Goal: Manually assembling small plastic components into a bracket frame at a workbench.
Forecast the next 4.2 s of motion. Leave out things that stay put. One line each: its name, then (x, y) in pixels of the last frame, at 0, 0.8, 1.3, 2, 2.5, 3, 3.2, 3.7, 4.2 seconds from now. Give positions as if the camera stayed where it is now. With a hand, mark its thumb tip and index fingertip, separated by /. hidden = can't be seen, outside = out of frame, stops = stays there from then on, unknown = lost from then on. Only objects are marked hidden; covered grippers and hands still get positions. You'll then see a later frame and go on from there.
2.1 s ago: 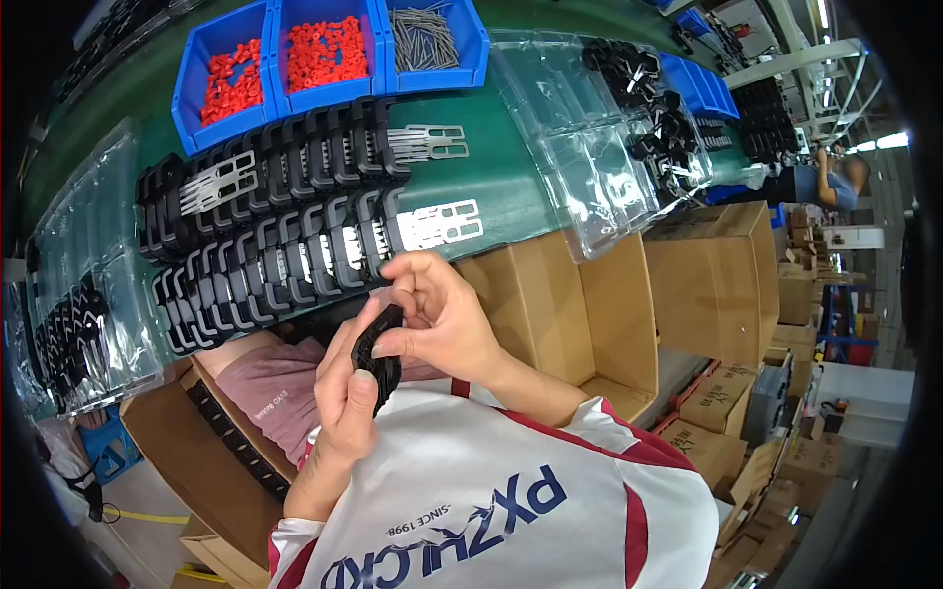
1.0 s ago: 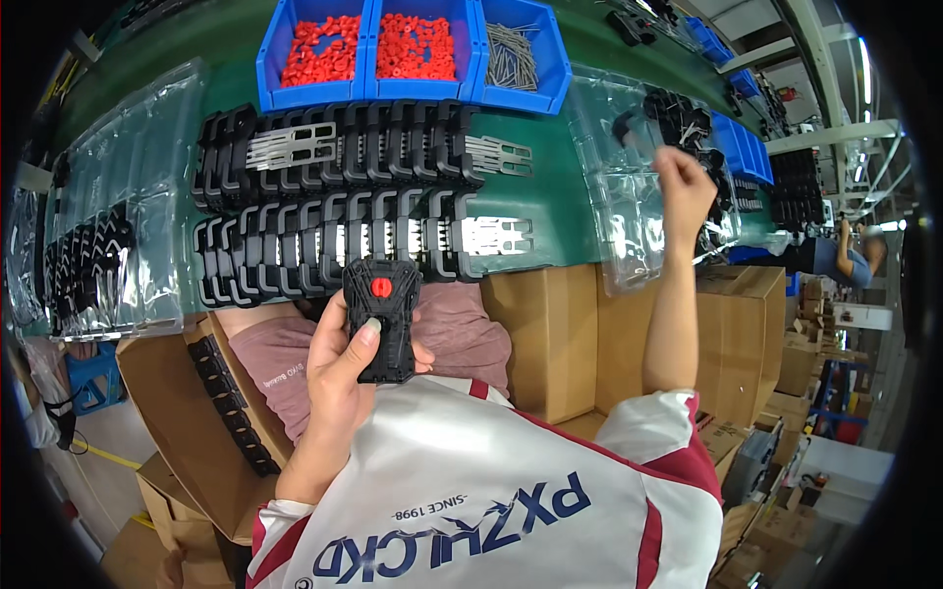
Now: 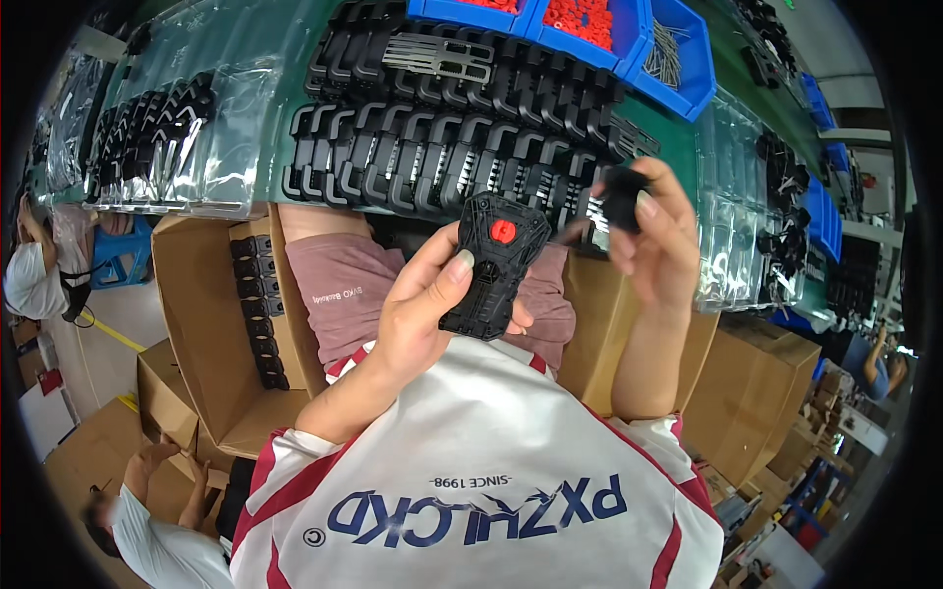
black base housing with red button: (492, 265) (489, 269) (454, 268) (201, 158) (484, 289) (476, 303) (474, 303) (476, 294) (395, 274)
black corner clamp arm with toothed metal strip: (613, 203) (537, 235) (504, 245) (191, 100) (561, 275) (552, 278) (548, 279) (540, 276) (430, 211)
black corner clamp arm with toothed metal strip: hidden hidden hidden hidden (527, 173) (491, 229) (488, 234) (482, 230) (365, 204)
left hand: (464, 256)/(499, 227) (440, 249)/(489, 224) (458, 283)/(459, 263) (196, 149)/(199, 129) (486, 315)/(496, 268) (462, 317)/(486, 288) (463, 317)/(483, 292) (475, 307)/(481, 292) (379, 248)/(394, 264)
right hand: (639, 202)/(635, 160) (561, 240)/(567, 188) (538, 267)/(529, 181) (532, 230)/(520, 184) (559, 192)/(550, 145) (528, 209)/(501, 185) (514, 223)/(496, 196) (499, 229)/(476, 194) (369, 117)/(385, 85)

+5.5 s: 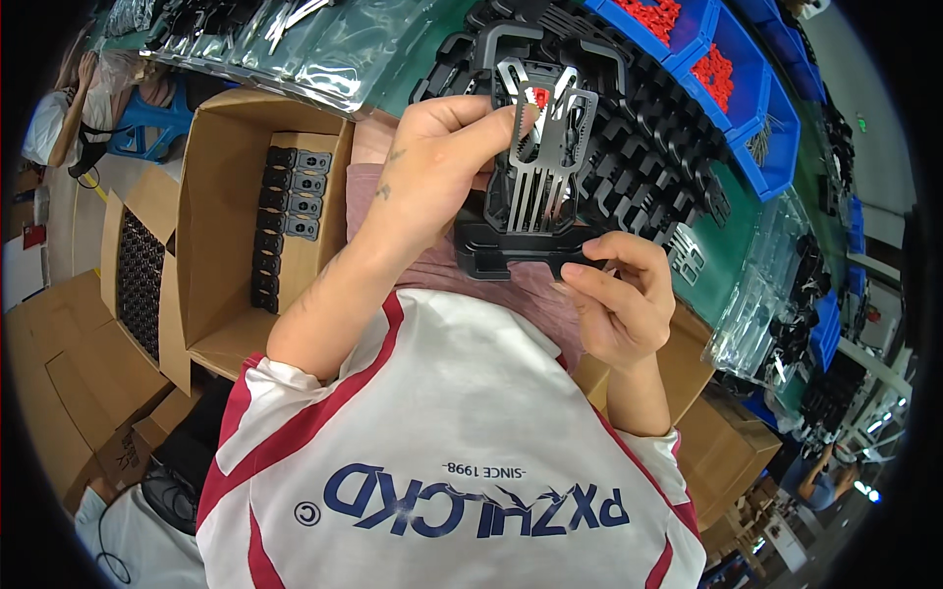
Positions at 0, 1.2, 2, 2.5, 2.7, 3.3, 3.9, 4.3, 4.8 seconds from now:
black base housing with red button: (533, 155) (588, 208) (572, 198) (541, 195) (549, 198) (579, 206) (599, 228) stops
black corner clamp arm with toothed metal strip: (592, 71) (666, 159) (650, 129) (621, 115) (636, 116) (669, 125) (673, 145) stops
black corner clamp arm with toothed metal strip: (508, 52) (561, 110) (532, 83) (495, 84) (515, 82) (559, 84) (595, 108) (599, 116) (600, 120)
black bottom clamp with slotted metal plate: (533, 203) (575, 251) (566, 246) (530, 250) (538, 251) (566, 255) (582, 279) (583, 283) (584, 287)
small red gear: hidden hidden hidden hidden (714, 48) (748, 154) (583, 220) (583, 228) (587, 229)
left hand: (521, 116)/(521, 150) (552, 260)/(577, 178) (538, 239)/(480, 68) (497, 243)/(442, 77) (505, 242)/(455, 76) (530, 250)/(503, 80) (545, 266)/(538, 90) (546, 271)/(535, 95) (549, 274)/(541, 101)
right hand: (562, 273)/(564, 267) (592, 255)/(624, 160) (616, 235)/(639, 137) (694, 71)/(693, 72) (717, 62)/(715, 63) (748, 166)/(737, 139) (584, 233)/(602, 213) (586, 242)/(600, 221) (584, 231)/(599, 214)

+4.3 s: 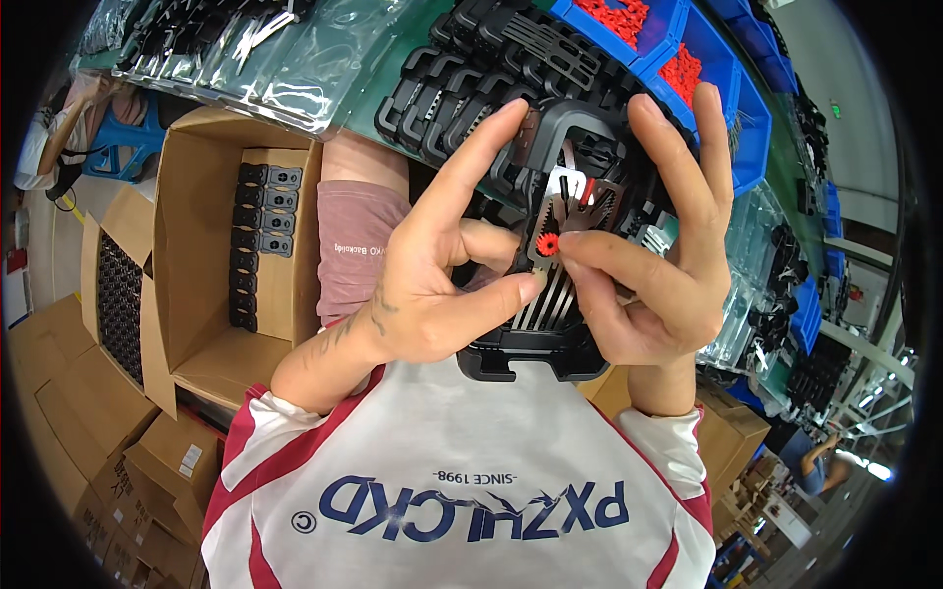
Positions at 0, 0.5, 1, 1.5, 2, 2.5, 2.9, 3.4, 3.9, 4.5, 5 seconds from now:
black base housing with red button: (566, 247) (567, 248) (565, 245) (555, 244) (559, 248) (532, 237) (535, 259) (525, 257) (507, 208) (536, 227) (530, 236)
black corner clamp arm with toothed metal strip: (634, 156) (639, 158) (645, 159) (651, 161) (660, 163) (632, 132) (653, 172) (631, 164) (588, 114) (619, 149) (618, 156)
black corner clamp arm with toothed metal strip: (561, 131) (563, 134) (561, 131) (570, 147) (554, 137) (503, 104) (513, 130) (480, 128) (463, 89) (510, 115) (504, 120)
black bottom clamp with slotted metal plate: (551, 297) (552, 301) (550, 299) (548, 301) (551, 293) (524, 294) (520, 314) (513, 310) (500, 262) (526, 277) (520, 284)
small red gear: (548, 244) (552, 246) (550, 245) (548, 244) (544, 249) (511, 237) (509, 262) (498, 258) (484, 209) (515, 227) (510, 232)
small red gear: hidden hidden hidden hidden hidden hidden hidden (680, 53) (686, 204) (584, 244) (553, 240)
left hand: (514, 287)/(497, 113) (518, 289)/(504, 118) (513, 284)/(502, 121) (506, 289)/(499, 131) (511, 278)/(475, 110) (481, 284)/(438, 105) (482, 301)/(450, 124) (481, 299)/(438, 125) (469, 245)/(411, 97) (501, 258)/(450, 106) (500, 263)/(448, 111)
right hand: (552, 257)/(565, 237) (549, 247)/(563, 230) (548, 253)/(573, 236) (543, 251)/(579, 232) (542, 302)/(619, 233) (662, 68)/(666, 64) (665, 65)/(666, 65) (685, 57)/(688, 53) (692, 208)/(692, 177) (572, 253)/(588, 224) (546, 256)/(560, 226)

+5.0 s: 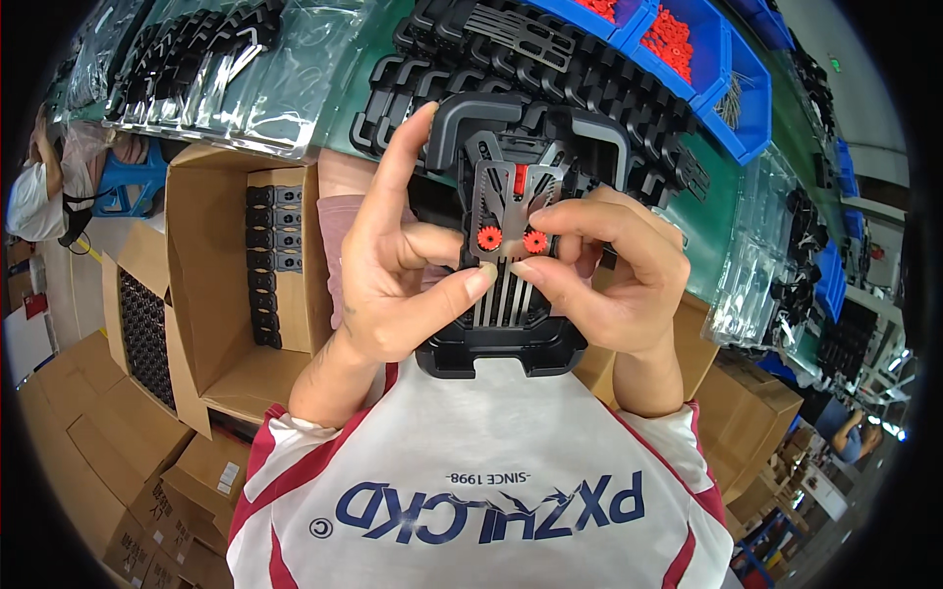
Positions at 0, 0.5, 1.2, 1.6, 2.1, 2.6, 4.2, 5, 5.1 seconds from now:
black base housing with red button: (511, 239) (521, 256) (491, 240) (465, 236) (470, 231) (469, 222) (499, 195) stops
black corner clamp arm with toothed metal strip: (597, 141) (615, 174) (556, 133) (524, 123) (523, 119) (520, 107) (557, 79) stops
black corner clamp arm with toothed metal strip: (469, 121) (480, 162) (421, 133) (388, 134) (397, 129) (394, 115) (451, 89) (440, 81) (443, 82)
black bottom clamp with slotted metal plate: (505, 290) (518, 305) (497, 290) (478, 288) (482, 282) (483, 269) (497, 247) stops
small red gear: (489, 237) (498, 264) (468, 243) (443, 240) (448, 234) (448, 223) (482, 191) stops
small red gear: (535, 241) (544, 260) (516, 240) (492, 236) (495, 230) (495, 218) (522, 181) stops
thin metal spring: hidden hidden hidden hidden (732, 89) (770, 78) (501, 229) (500, 241) (501, 240)
thin metal spring: hidden hidden hidden hidden (732, 89) (770, 78) (566, 261) (554, 239) (528, 251)
left hand: (482, 271)/(413, 121) (484, 298)/(447, 165) (466, 283)/(388, 137) (446, 276)/(357, 133) (447, 270)/(360, 135) (445, 256)/(355, 127) (473, 233)/(386, 100) stops
right hand: (531, 258)/(539, 226) (537, 262)/(573, 261) (730, 95)/(728, 92) (731, 84)/(725, 86) (740, 86)/(733, 88) (769, 77)/(763, 79) (519, 267)/(511, 238) (539, 248)/(552, 222) (528, 251)/(539, 228)

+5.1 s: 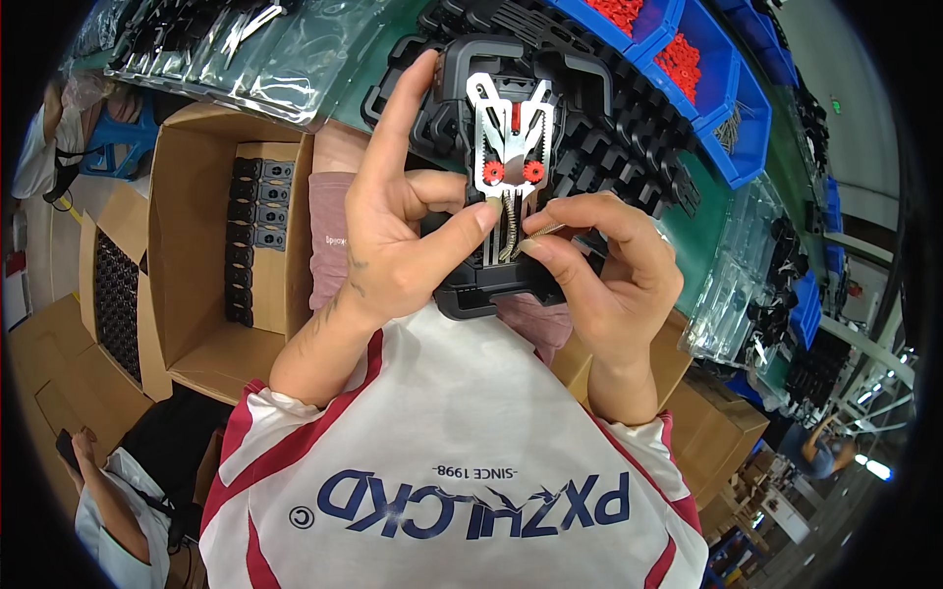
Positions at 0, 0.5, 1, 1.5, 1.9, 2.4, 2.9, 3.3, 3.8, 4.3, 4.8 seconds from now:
black base housing with red button: (511, 177) (511, 178) (513, 184) (427, 175) (481, 157) (513, 150) (505, 172) (508, 172) (483, 156) (476, 207) (509, 255)
black corner clamp arm with toothed metal strip: (582, 78) (583, 79) (586, 87) (565, 99) (614, 103) (647, 116) (636, 124) (655, 126) (584, 74) (570, 152) (616, 248)
black corner clamp arm with toothed metal strip: (474, 63) (475, 67) (479, 77) (481, 77) (576, 93) (619, 125) (604, 134) (600, 135) (489, 110) (487, 248) (541, 340)
black bottom clamp with slotted metal plate: (507, 228) (506, 230) (507, 238) (509, 243) (541, 239) (574, 238) (588, 251) (625, 254) (595, 212) (570, 238) (553, 260)
small red gear: (494, 171) (494, 174) (496, 182) (495, 187) (551, 183) (588, 194) (588, 210) (613, 213) (560, 183) hidden hidden
small red gear: (533, 171) (534, 171) (536, 179) (527, 190) (568, 186) (601, 189) (603, 204) (635, 204) (589, 163) hidden hidden
thin metal spring: (510, 225) (512, 219) (512, 228) (499, 239) (537, 236) (571, 239) (582, 253) (619, 257) (588, 216) hidden hidden
thin metal spring: (536, 239) (522, 244) (524, 227) (514, 240) (546, 235) (578, 235) (590, 248) (628, 252) (600, 206) hidden hidden
black plastic cover plate: hidden hidden hidden hidden (591, 294) (586, 296) (612, 309) (645, 363) (736, 316) (672, 280) (656, 278)
left hand: (477, 214)/(417, 68) (474, 215)/(411, 69) (480, 219)/(415, 77) (497, 218)/(447, 85) (551, 223)/(540, 130) (587, 226)/(586, 170) (582, 240)/(592, 177) (612, 234)/(611, 211) (560, 214)/(557, 189) (536, 239)/(548, 207) (548, 284)/(565, 208)
right hand: (535, 239)/(550, 217) (530, 246)/(543, 218) (524, 250)/(532, 209) (586, 300)/(596, 292) (568, 342)/(568, 338) (571, 304)/(567, 302) (594, 318)/(593, 310) (623, 378)/(619, 352) (686, 334)/(720, 262) (537, 265)/(673, 213) (546, 258)/(617, 200)

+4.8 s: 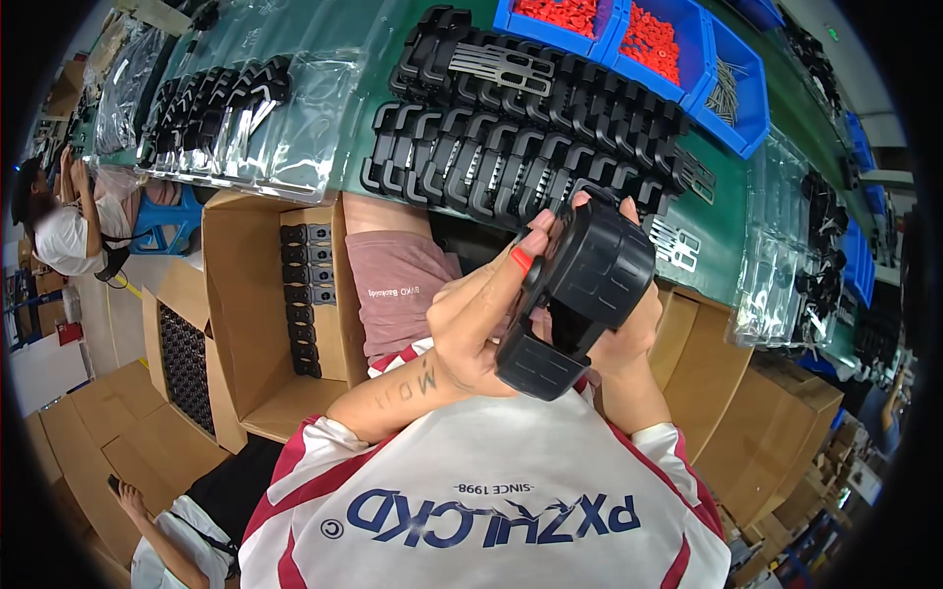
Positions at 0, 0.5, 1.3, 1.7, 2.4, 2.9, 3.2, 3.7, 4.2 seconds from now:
black base housing with red button: (542, 280) (511, 246) (527, 232) (576, 266) (505, 261) (390, 208) (424, 219) (820, 75) hidden
black corner clamp arm with toothed metal strip: (601, 262) (569, 220) (598, 234) (637, 313) (436, 200) (299, 138) hidden hidden hidden
black corner clamp arm with toothed metal strip: (539, 362) (461, 232) (508, 225) (534, 302) (434, 230) (241, 192) (321, 208) hidden hidden
black bottom clamp with slotted metal plate: (544, 286) (530, 310) (544, 300) (520, 326) (464, 380) (458, 314) (455, 330) hidden hidden
black plastic cover plate: (592, 294) (548, 290) (574, 277) (608, 302) (457, 311) hidden hidden hidden hidden
left hand: (544, 308)/(535, 238) (517, 281)/(499, 217) (530, 275)/(523, 230) (571, 293)/(568, 244) (532, 309)/(504, 167) (405, 220)/(326, 139) (456, 223)/(376, 117) (508, 345)/(530, 259) (319, 265)/(318, 255)
right hand: (542, 284)/(587, 216) (565, 285)/(574, 265) (551, 246)/(573, 244) (559, 302)/(585, 266) (519, 260)/(522, 161) (425, 387)/(474, 209) (458, 391)/(508, 208) (837, 114)/(822, 104) outside

